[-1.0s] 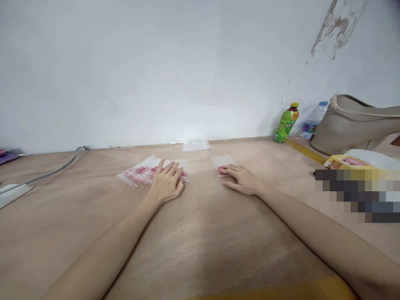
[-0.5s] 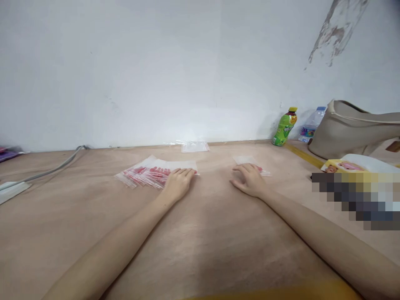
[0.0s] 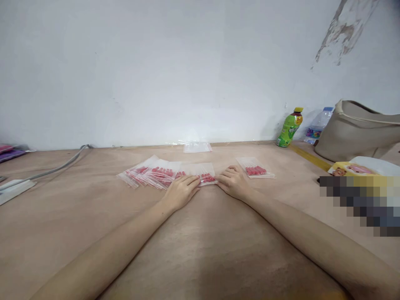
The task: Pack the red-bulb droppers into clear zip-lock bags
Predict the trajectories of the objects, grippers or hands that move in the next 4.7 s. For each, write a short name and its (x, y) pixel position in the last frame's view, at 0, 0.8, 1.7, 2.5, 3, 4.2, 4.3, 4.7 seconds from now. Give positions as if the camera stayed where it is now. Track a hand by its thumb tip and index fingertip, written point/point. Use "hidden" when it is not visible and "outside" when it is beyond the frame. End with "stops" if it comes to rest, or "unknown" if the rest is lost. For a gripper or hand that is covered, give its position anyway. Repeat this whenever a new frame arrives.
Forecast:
zip-lock bag of red-bulb droppers: (203, 173) (204, 172) (205, 174) (241, 165) (253, 169) stops
zip-lock bag of red-bulb droppers: (182, 171) (182, 171) (182, 171) (182, 171) (191, 172) (202, 171) stops
left hand: (200, 187)/(201, 181) (213, 182)/(212, 184) (192, 181)/(193, 184) (182, 186)/(184, 177) (194, 179)/(199, 180) (215, 182)/(217, 182) (215, 181)/(216, 182) (209, 181)/(207, 183)
right hand: (218, 180)/(217, 181) (216, 181)/(218, 185) (221, 181)/(223, 186) (248, 164)/(245, 163) (234, 187)/(233, 180) (219, 179)/(219, 181) stops

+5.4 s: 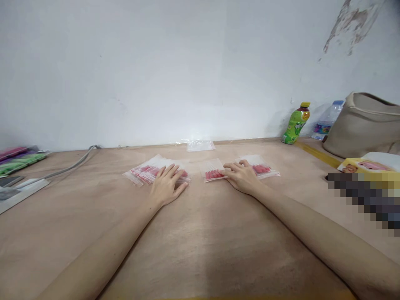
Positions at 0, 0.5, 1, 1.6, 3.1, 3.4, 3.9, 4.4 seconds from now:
zip-lock bag of red-bulb droppers: (214, 171) (251, 164) (254, 165) (254, 165) (254, 165) (254, 165) hidden hidden
zip-lock bag of red-bulb droppers: (177, 171) (193, 172) (203, 171) (204, 171) (206, 172) (205, 172) (241, 162) (252, 165)
zip-lock bag of red-bulb droppers: hidden (166, 172) (166, 172) (166, 172) (166, 172) (166, 172) (168, 173) (201, 172)
left hand: (187, 183)/(186, 171) (204, 186)/(207, 178) (203, 182)/(208, 176) (208, 185)/(210, 174) (197, 180)/(194, 184) (197, 181)/(193, 184) (178, 187)/(175, 179) (212, 185)/(210, 174)
right hand: (228, 175)/(221, 173) (269, 166)/(262, 165) (219, 183)/(214, 175) (219, 177)/(218, 178) (221, 178)/(221, 181) (217, 181)/(215, 180) (256, 163)/(249, 159) (227, 186)/(224, 181)

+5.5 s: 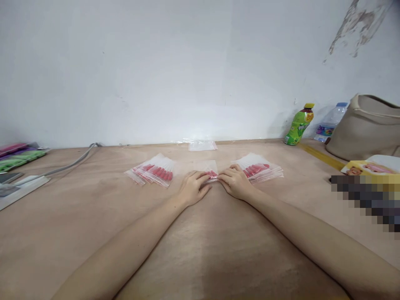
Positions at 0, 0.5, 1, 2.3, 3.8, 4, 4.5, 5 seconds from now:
zip-lock bag of red-bulb droppers: (206, 171) (206, 171) (206, 172) (250, 168) stops
zip-lock bag of red-bulb droppers: (162, 169) (162, 169) (162, 169) (183, 172) (203, 171) (203, 171) stops
left hand: (210, 185)/(213, 176) (218, 178)/(217, 181) (204, 182)/(203, 184) (186, 185)/(185, 176) (215, 181)/(215, 182) (215, 180)/(215, 182) (204, 182)/(205, 183) (193, 184)/(190, 186)
right hand: (220, 178)/(217, 180) (221, 178)/(219, 179) (223, 178)/(222, 181) (256, 178)/(255, 169) (219, 179)/(220, 181) (218, 179)/(219, 180) (221, 179)/(221, 181) (218, 182)/(216, 180)

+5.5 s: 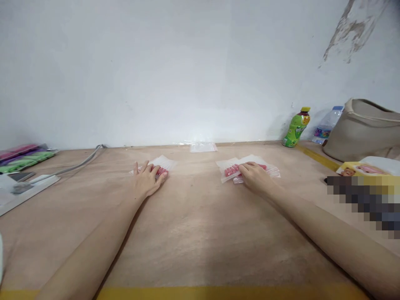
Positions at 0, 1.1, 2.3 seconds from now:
zip-lock bag of red-bulb droppers: (230, 169) (239, 170) (239, 170)
zip-lock bag of red-bulb droppers: (161, 168) (203, 173) (202, 172)
left hand: (165, 173)/(161, 168) (201, 182)/(204, 178) (214, 182)/(214, 184)
right hand: (244, 172)/(239, 173) (215, 186)/(214, 179) (217, 181)/(216, 182)

